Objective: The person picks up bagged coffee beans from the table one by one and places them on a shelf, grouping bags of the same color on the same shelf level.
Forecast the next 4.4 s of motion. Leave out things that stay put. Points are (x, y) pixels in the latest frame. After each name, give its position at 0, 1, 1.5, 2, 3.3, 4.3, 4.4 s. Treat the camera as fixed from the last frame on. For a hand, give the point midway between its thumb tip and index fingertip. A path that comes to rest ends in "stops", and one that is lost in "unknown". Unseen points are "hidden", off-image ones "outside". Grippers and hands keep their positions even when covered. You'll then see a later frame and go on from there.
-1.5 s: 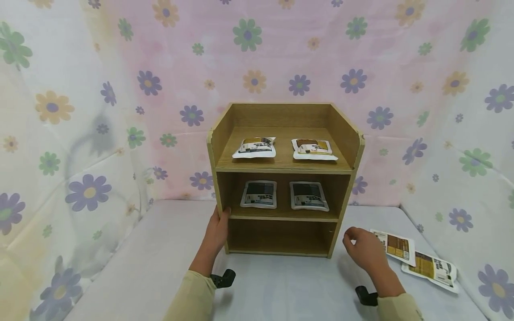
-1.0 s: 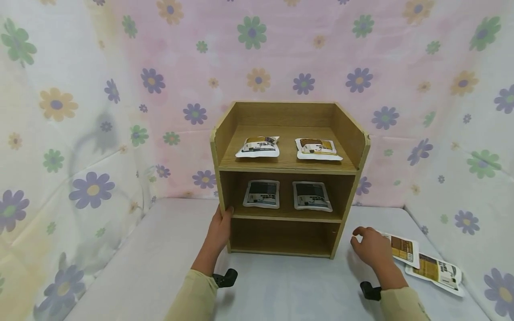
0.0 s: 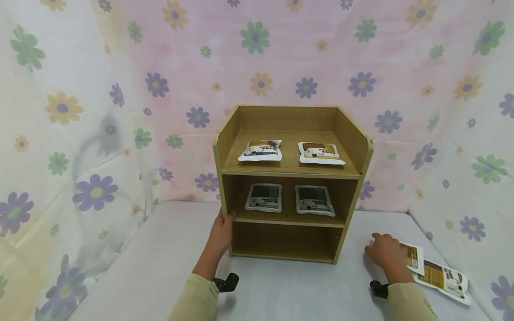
white and brown coffee bag: (402, 255) (404, 256) (411, 256) (404, 251) (407, 255) (390, 270) (388, 271)
right hand: (366, 242) (372, 252) (377, 248) (383, 244) (388, 242) (376, 254) (375, 256)

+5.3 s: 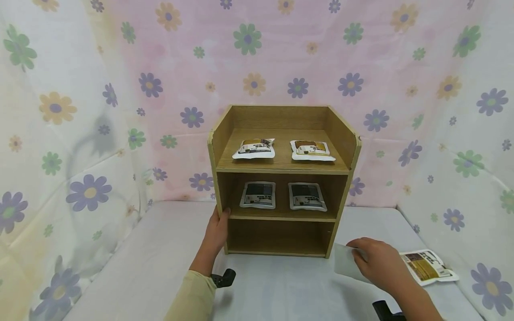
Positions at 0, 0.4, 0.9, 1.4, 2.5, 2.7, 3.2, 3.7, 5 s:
white and brown coffee bag: (355, 264) (343, 261) (330, 258) (318, 250) (306, 247) (304, 246) (301, 242) (301, 237) (300, 235)
right hand: (344, 252) (334, 250) (322, 246) (311, 241) (298, 246) (298, 250) (296, 253) (295, 249) (294, 249)

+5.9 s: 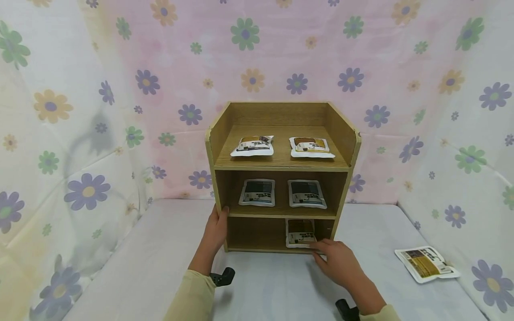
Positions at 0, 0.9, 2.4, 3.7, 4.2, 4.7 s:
white and brown coffee bag: (426, 263) (426, 263) (426, 263) (430, 264) (421, 259) (412, 255)
right hand: (305, 251) (338, 254) (388, 251) (398, 257) (401, 247) (393, 246)

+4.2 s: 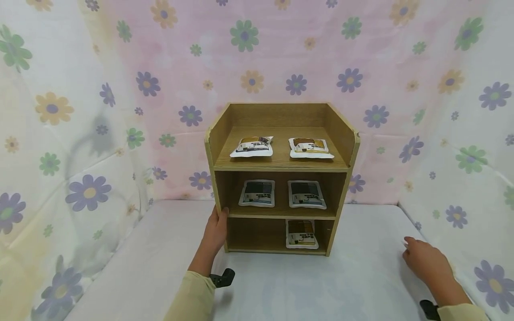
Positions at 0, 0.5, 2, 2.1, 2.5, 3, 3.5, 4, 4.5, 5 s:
white and brown coffee bag: (421, 260) (411, 255) (350, 258) (343, 257) (326, 258) (303, 255) (284, 252) (270, 246) (262, 241) (259, 242)
right hand: (401, 248) (393, 246) (338, 248) (332, 248) (316, 248) (295, 246) (279, 243) (266, 239) (254, 237) (244, 245)

